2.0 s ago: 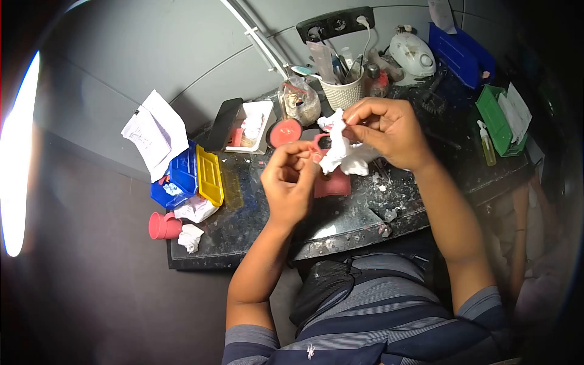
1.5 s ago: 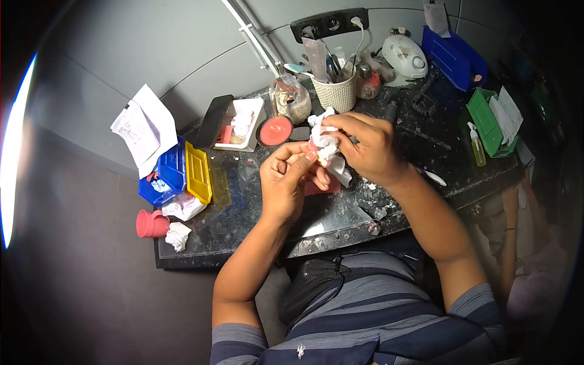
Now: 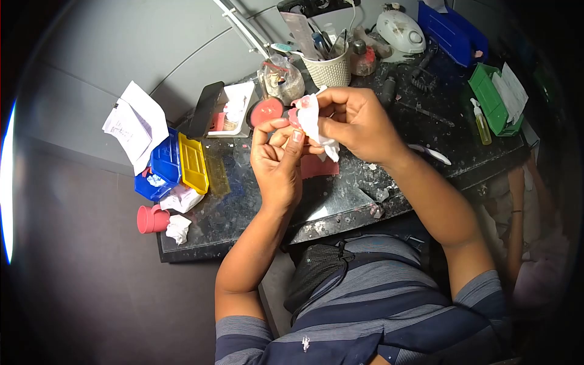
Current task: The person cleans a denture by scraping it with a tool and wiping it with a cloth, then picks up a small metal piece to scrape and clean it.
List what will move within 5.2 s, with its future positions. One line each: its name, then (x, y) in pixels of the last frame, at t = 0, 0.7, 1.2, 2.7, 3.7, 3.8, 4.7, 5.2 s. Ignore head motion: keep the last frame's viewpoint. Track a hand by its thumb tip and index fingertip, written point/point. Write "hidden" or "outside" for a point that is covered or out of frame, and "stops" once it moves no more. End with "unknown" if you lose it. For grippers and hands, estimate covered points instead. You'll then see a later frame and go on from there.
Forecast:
pink partial denture: (295, 118) (304, 116) (303, 119) (304, 137) (259, 119) (263, 119) (303, 131) (310, 133)
white wiping tissue: (315, 125) (318, 138) (320, 147) (321, 140) (314, 124) (314, 120) (314, 109) (320, 120)
left hand: (298, 133)/(285, 117) (302, 133)/(295, 127) (297, 134)/(290, 124) (308, 140)/(299, 127) (257, 136)/(248, 108) (256, 137)/(253, 109) (289, 132)/(296, 121) (300, 133)/(308, 128)
right hand: (313, 120)/(309, 117) (307, 124)/(308, 122) (308, 131)/(315, 127) (302, 118)/(308, 120) (323, 114)/(321, 106) (322, 112)/(320, 101) (328, 109)/(322, 84) (327, 112)/(318, 105)

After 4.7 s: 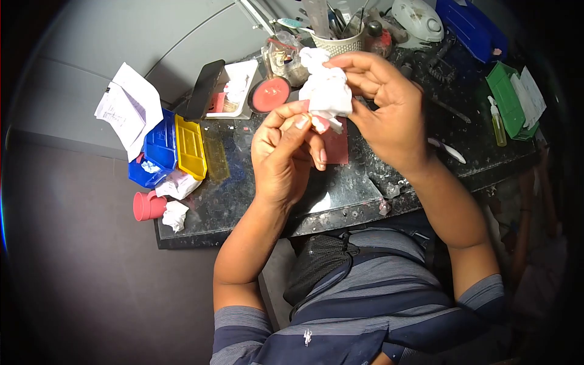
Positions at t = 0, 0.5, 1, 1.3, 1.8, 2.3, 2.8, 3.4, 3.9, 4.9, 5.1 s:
pink partial denture: (313, 117) (321, 119) (312, 104) (302, 101) (302, 106) (309, 112) (320, 122) (306, 113) (296, 116) (331, 124) (327, 130)
white wiping tissue: (327, 92) (332, 104) (335, 114) (340, 117) (347, 133) (351, 114) (348, 139) (362, 114) (362, 103) (363, 139) (360, 138)
left hand: (297, 117)/(305, 105) (309, 118)/(318, 113) (296, 113)/(304, 111) (282, 112)/(295, 110) (285, 116)/(296, 114) (298, 127)/(301, 113) (311, 134)/(313, 122) (301, 127)/(298, 115) (286, 136)/(283, 114) (320, 143)/(316, 122) (323, 142)/(319, 124)
right hand: (343, 93)/(338, 64) (341, 97)/(331, 88) (348, 100)/(332, 92) (349, 100)/(332, 98) (352, 115)/(342, 113) (353, 89)/(341, 75) (342, 116)/(330, 109) (362, 89)/(346, 84) (368, 81)/(355, 66) (360, 113)/(343, 103) (348, 121)/(337, 108)

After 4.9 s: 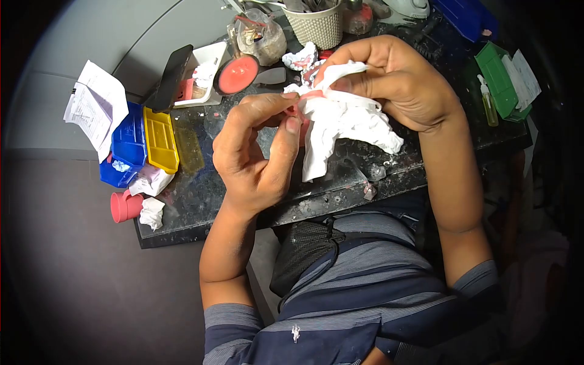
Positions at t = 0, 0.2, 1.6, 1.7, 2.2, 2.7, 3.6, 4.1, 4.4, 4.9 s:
pink partial denture: (304, 100) (299, 108) (255, 99) (255, 99) (266, 97) (276, 99) (300, 118) (330, 140) (329, 138) (326, 123)
white wiping tissue: (342, 117) (337, 116) (411, 25) (406, 23) (386, 40) stops
thin metal scraping tool: (431, 81) (431, 81) (431, 81) (431, 81) hidden hidden hidden hidden (428, 142) (416, 162)
left hand: (292, 123)/(286, 99) (296, 121)/(289, 101) (251, 125)/(240, 101) (246, 124)/(240, 93) (255, 112)/(276, 82) (270, 116)/(288, 91) (298, 134)/(315, 111) (319, 150)/(338, 135) (308, 147)/(338, 136) (311, 145)/(336, 129)
right hand: (337, 86)/(318, 76) (324, 96)/(310, 82) (416, 22)/(416, 2) (410, 25)/(412, 5) (393, 55)/(389, 44) (389, 94)/(389, 89) (444, 66)/(445, 72) (386, 115)/(365, 100) (392, 135)/(383, 118) (368, 125)/(377, 115)

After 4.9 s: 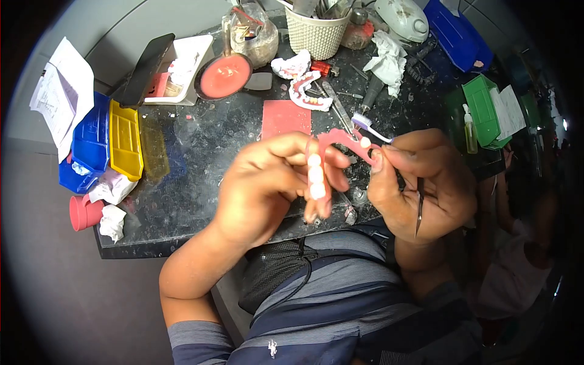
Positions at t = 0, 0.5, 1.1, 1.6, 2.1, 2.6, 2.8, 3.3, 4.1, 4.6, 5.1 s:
pink partial denture: (330, 151) (297, 158) (277, 159) (288, 164) (291, 158) (286, 173) (284, 172) (286, 168) (289, 162) (280, 159) (274, 161)
thin metal scraping tool: (420, 203) (386, 200) (395, 175) (404, 149) (394, 174) (383, 179) (380, 179) (381, 176) (381, 172) (384, 173) (439, 159)
left hand: (309, 173)/(338, 157) (326, 167)/(329, 126) (312, 168)/(323, 119) (337, 176)/(329, 119) (333, 184)/(325, 126) (342, 189)/(330, 132) (339, 186)/(323, 132) (319, 206)/(317, 124) (317, 182)/(312, 131) (316, 189)/(318, 133) (319, 183)/(327, 130)
right hand: (374, 158)/(392, 153) (340, 175)/(353, 163) (445, 148)/(433, 95) (448, 167)/(398, 123) (430, 199)/(395, 145) (401, 201)/(368, 175) (403, 192)/(367, 171) (397, 190)/(366, 168) (393, 173)/(363, 165) (403, 174)/(370, 163) (464, 184)/(420, 143)

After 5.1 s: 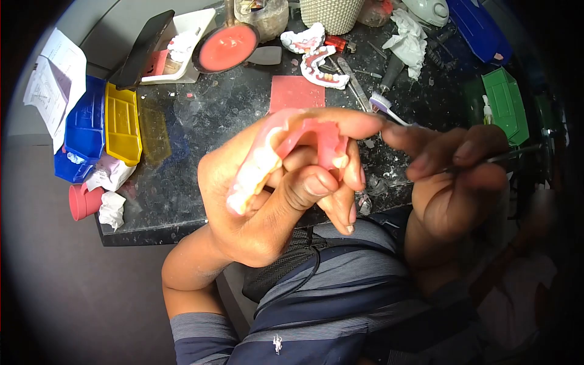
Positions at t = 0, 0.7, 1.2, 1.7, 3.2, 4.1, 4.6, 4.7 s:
pink partial denture: (285, 144) (303, 144) (289, 116) (287, 118) (293, 99) (341, 141) (472, 171) (496, 167)
thin metal scraping tool: (488, 160) (491, 189) (491, 212) (491, 210) (456, 91) (444, 101) stops
left hand: (345, 177)/(351, 108) (346, 199)/(349, 114) (337, 156)/(350, 98) (335, 160)/(352, 106) (326, 156)/(343, 96) (364, 168)/(368, 126) (436, 202)/(477, 118) (471, 161)/(513, 110)
right hand: (504, 190)/(459, 135) (429, 281)/(402, 187) (480, 224)/(438, 107) (474, 205)/(437, 100) (489, 119)/(455, 74) (455, 107)/(425, 90) (484, 183)/(486, 164) (499, 176)/(499, 161)

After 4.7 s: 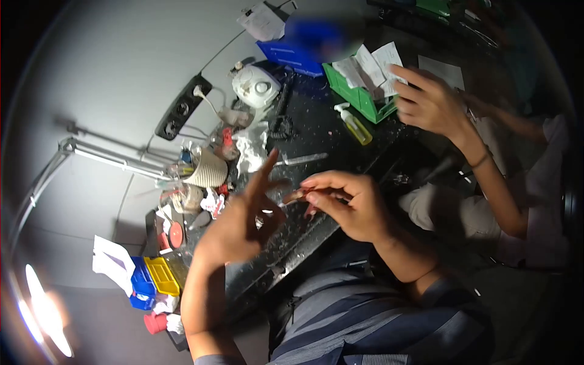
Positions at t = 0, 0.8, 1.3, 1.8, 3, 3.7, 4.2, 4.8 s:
pink partial denture: (299, 197) (344, 163) (322, 218) (265, 310) (266, 309) (273, 306) (249, 308) (250, 317)
pale pink plaster dental cast: hidden (320, 50) (182, 121) (269, 296) (269, 308) (269, 309) (248, 312) (250, 320)
left hand: (267, 220)/(271, 151) (321, 44)/(320, 40) (197, 125)/(204, 115) (274, 293)/(238, 264) (267, 313)/(261, 295) (262, 305)/(265, 293) (243, 320)/(238, 304) (252, 319)/(244, 306)
right hand: (314, 196)/(306, 186) (353, 158)/(345, 153) (329, 204)/(316, 194) (263, 303)/(255, 299) (267, 305)/(262, 299) (267, 309)/(262, 298) (262, 311)/(254, 296) (259, 320)/(258, 313)

